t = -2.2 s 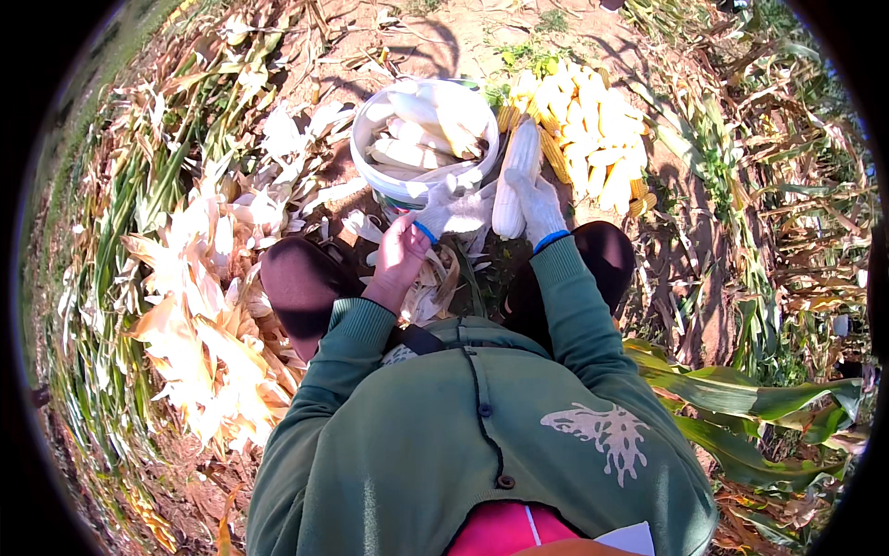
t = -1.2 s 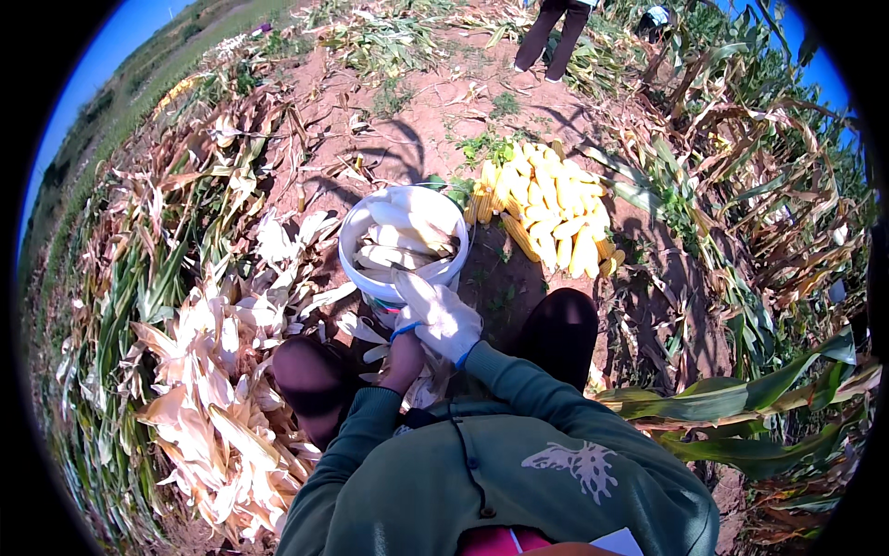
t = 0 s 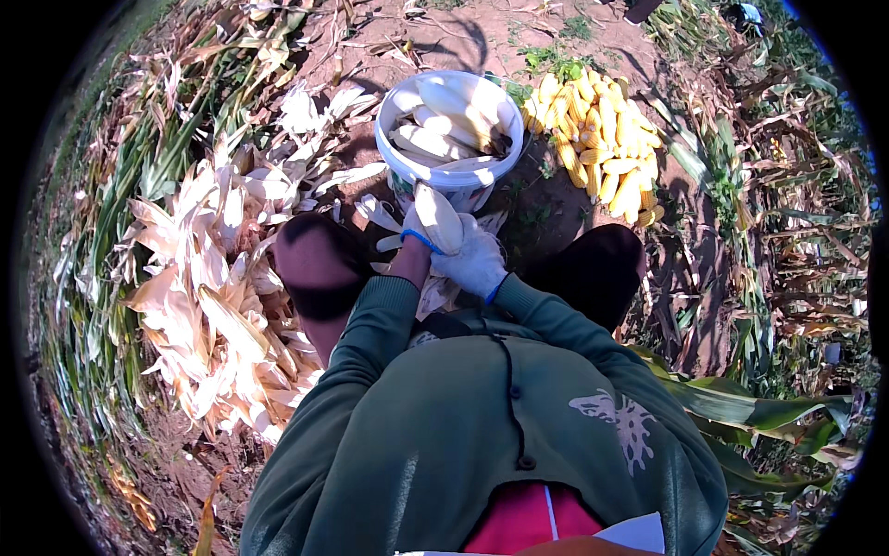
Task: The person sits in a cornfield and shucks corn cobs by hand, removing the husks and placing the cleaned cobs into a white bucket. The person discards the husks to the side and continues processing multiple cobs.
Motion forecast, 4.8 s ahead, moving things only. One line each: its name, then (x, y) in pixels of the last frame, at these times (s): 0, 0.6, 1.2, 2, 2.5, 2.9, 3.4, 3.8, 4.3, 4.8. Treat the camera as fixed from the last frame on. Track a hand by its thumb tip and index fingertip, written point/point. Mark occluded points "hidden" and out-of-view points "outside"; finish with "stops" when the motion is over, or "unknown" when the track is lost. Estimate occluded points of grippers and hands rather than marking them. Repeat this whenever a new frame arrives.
yellow corn cob: (439, 220) (479, 209) (463, 209) (524, 169) (483, 192) (456, 211) (455, 206) (453, 206) (457, 199) (468, 202)
left hand: (427, 190)/(443, 186) (413, 171)/(435, 179) (420, 158)/(450, 157) (416, 169)/(436, 174) (425, 155)/(447, 160) (420, 157)/(439, 157) (420, 158)/(435, 161) (421, 162)/(429, 167) (430, 164)/(435, 162) (435, 166)/(439, 161)
right hand: (435, 257)/(453, 221) (468, 227)/(475, 202) (464, 224)/(459, 213) (526, 172)/(514, 167) (494, 193)/(475, 193) (451, 226)/(456, 206) (449, 226)/(463, 209) (447, 230)/(465, 211) (450, 229)/(474, 207) (468, 212)/(473, 201)

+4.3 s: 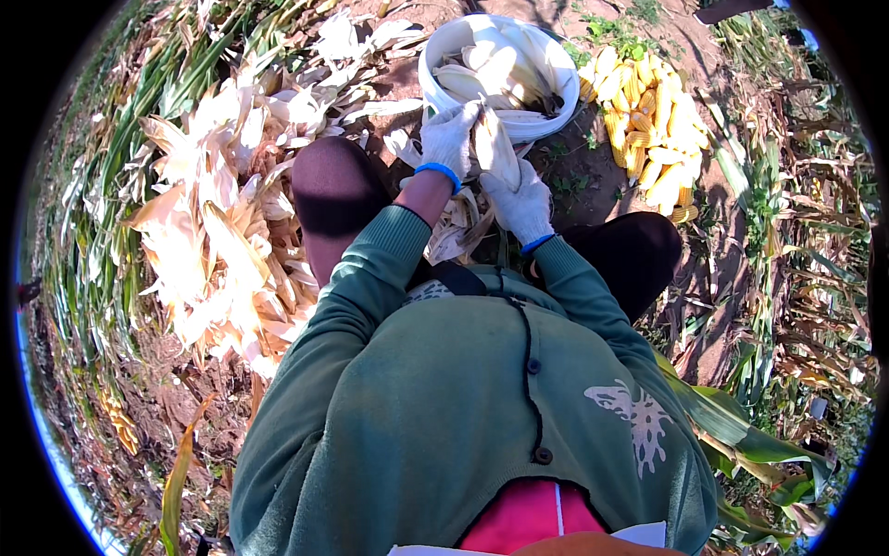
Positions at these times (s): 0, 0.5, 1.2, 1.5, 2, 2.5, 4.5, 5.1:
yellow corn cob: (496, 150) (508, 156) (517, 153) (519, 167) (506, 160) (531, 151) (521, 137) (507, 166)
left hand: (474, 108)/(479, 107) (480, 110)/(485, 106) (471, 114)/(484, 114) (459, 109)/(476, 107) (489, 119)/(497, 111) (489, 114)/(509, 115) (506, 114)/(513, 121) (488, 112)/(487, 110)
right hand: (483, 180)/(513, 162) (506, 165)/(512, 156) (511, 159)/(510, 155) (542, 153)/(509, 156) (507, 163)/(502, 157) (544, 144)/(524, 146) (511, 159)/(534, 145) (504, 167)/(500, 159)

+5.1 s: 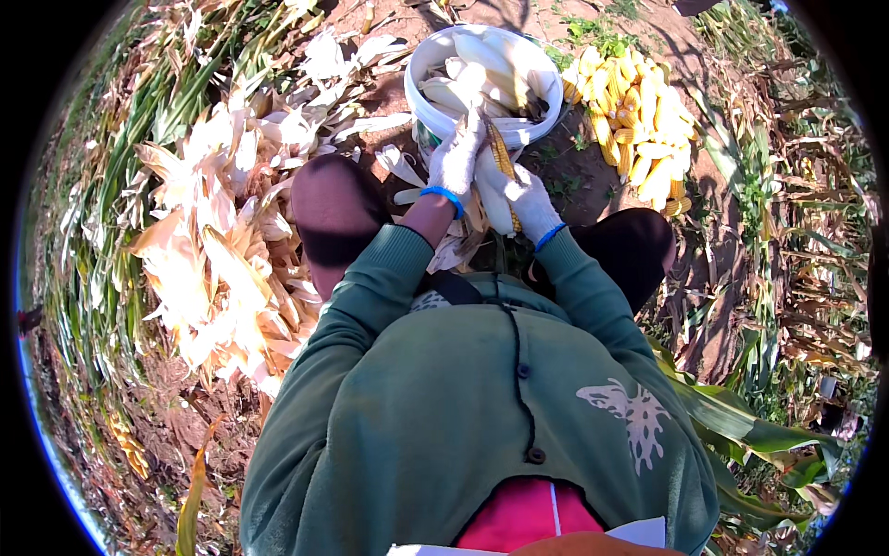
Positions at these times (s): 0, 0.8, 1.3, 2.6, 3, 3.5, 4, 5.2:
yellow corn cob: (497, 174) (562, 155) (605, 181) (535, 154) (575, 171) (574, 166) (571, 169) (628, 275)
bunch of pale corn husks: hidden (499, 157) (475, 171) (484, 151) (509, 173) (443, 79) hidden hidden
left hand: (475, 122)/(475, 120) (474, 131)/(485, 148) (468, 136)/(484, 158) (448, 115)/(467, 124) (507, 145)/(518, 169) (460, 78)/(450, 67) (206, 215)/(174, 195) (454, 141)/(463, 113)
right hand: (494, 175)/(490, 167) (550, 150)/(545, 152) (599, 167)/(595, 180) (536, 153)/(529, 154) (576, 155)/(576, 168) (577, 148)/(569, 158) (579, 149)/(570, 159) (644, 261)/(641, 261)

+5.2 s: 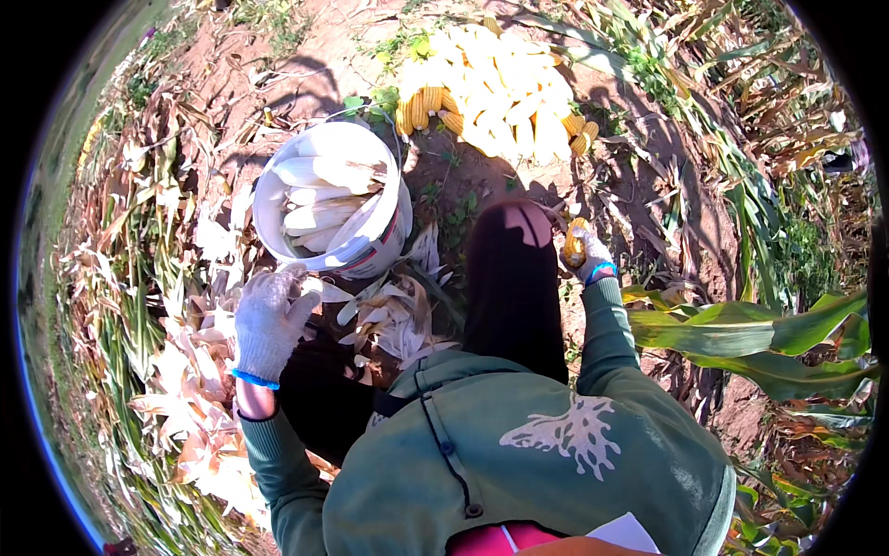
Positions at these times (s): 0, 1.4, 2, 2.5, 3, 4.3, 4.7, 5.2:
yellow corn cob: (575, 243) (552, 134) hidden hidden hidden hidden hidden hidden
corn ear in pale green husk: hidden hidden (345, 152) (336, 186) (373, 209) (349, 265) (348, 239) (364, 247)
left hand: (308, 297)/(297, 269) (399, 294)/(390, 276) (389, 291)/(380, 282) (367, 259)/(351, 249) (380, 254)/(350, 230) (315, 261)/(340, 263) (324, 262)/(343, 256) (321, 258)/(339, 246)
right hand: (578, 224)/(577, 223) (518, 85)/(513, 88) (382, 198)/(382, 188) (348, 189)/(361, 166) (383, 186)/(384, 158) (364, 299)/(367, 253) (357, 271)/(366, 243) (366, 243)/(357, 239)

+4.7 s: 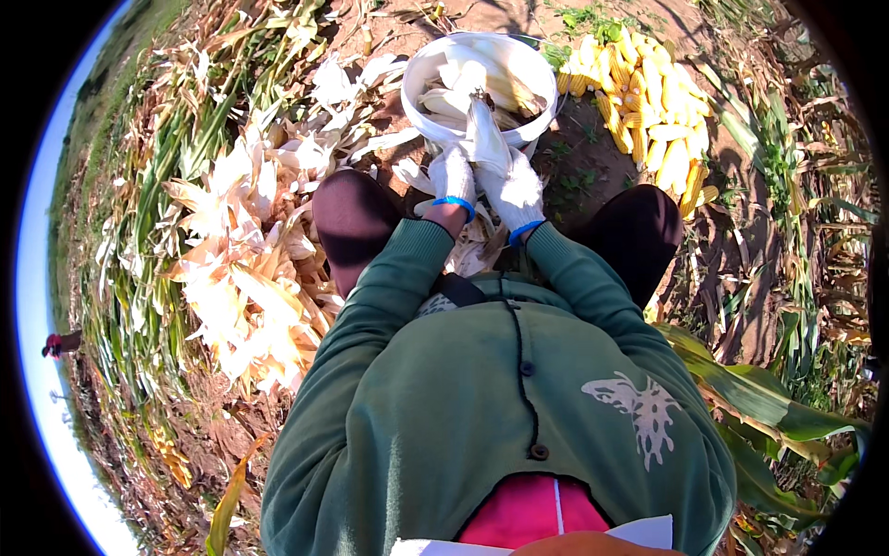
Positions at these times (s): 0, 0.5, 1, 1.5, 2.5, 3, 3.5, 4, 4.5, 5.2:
corn ear in pale green husk: (485, 136) (497, 149) (546, 141) (555, 139) (541, 128) (521, 113) (527, 124) (545, 148) (545, 148) (540, 130)
left hand: (452, 142)/(469, 149) (460, 132)/(478, 134) (476, 134)/(496, 153) (481, 147)/(486, 171) (521, 179)/(508, 177) (506, 162)/(508, 177) (509, 170)/(509, 174) (526, 191)/(517, 176) (530, 185)/(525, 174) (518, 173)/(521, 173)
right hand: (482, 164)/(499, 148) (503, 146)/(492, 141) (542, 126)/(538, 147) (583, 114)/(573, 124) (575, 103)/(556, 106) (513, 157)/(516, 156) (599, 107)/(600, 100) (588, 101)/(561, 103) (581, 109)/(564, 106) (591, 96)/(563, 90)

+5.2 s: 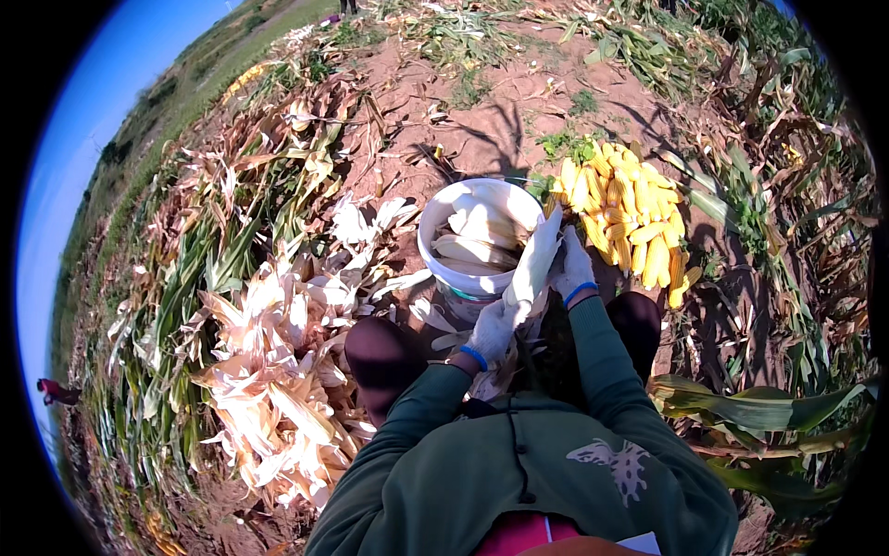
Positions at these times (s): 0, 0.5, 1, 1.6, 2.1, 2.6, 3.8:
corn ear in pale green husk: (536, 264) (536, 267) (572, 247) (525, 260) (534, 260) (524, 263) (542, 248)
left hand: (522, 305)/(525, 304) (527, 309)/(527, 308) (549, 289)/(551, 291) (518, 300)/(508, 288) (518, 311)/(499, 302) (498, 281)/(480, 261) (523, 294)/(508, 269)
right hand: (574, 225)/(551, 225) (547, 246)/(537, 247) (506, 323)/(502, 312) (538, 238)/(536, 237) (522, 264)/(525, 249) (512, 277)/(515, 253) (524, 252)/(540, 232)

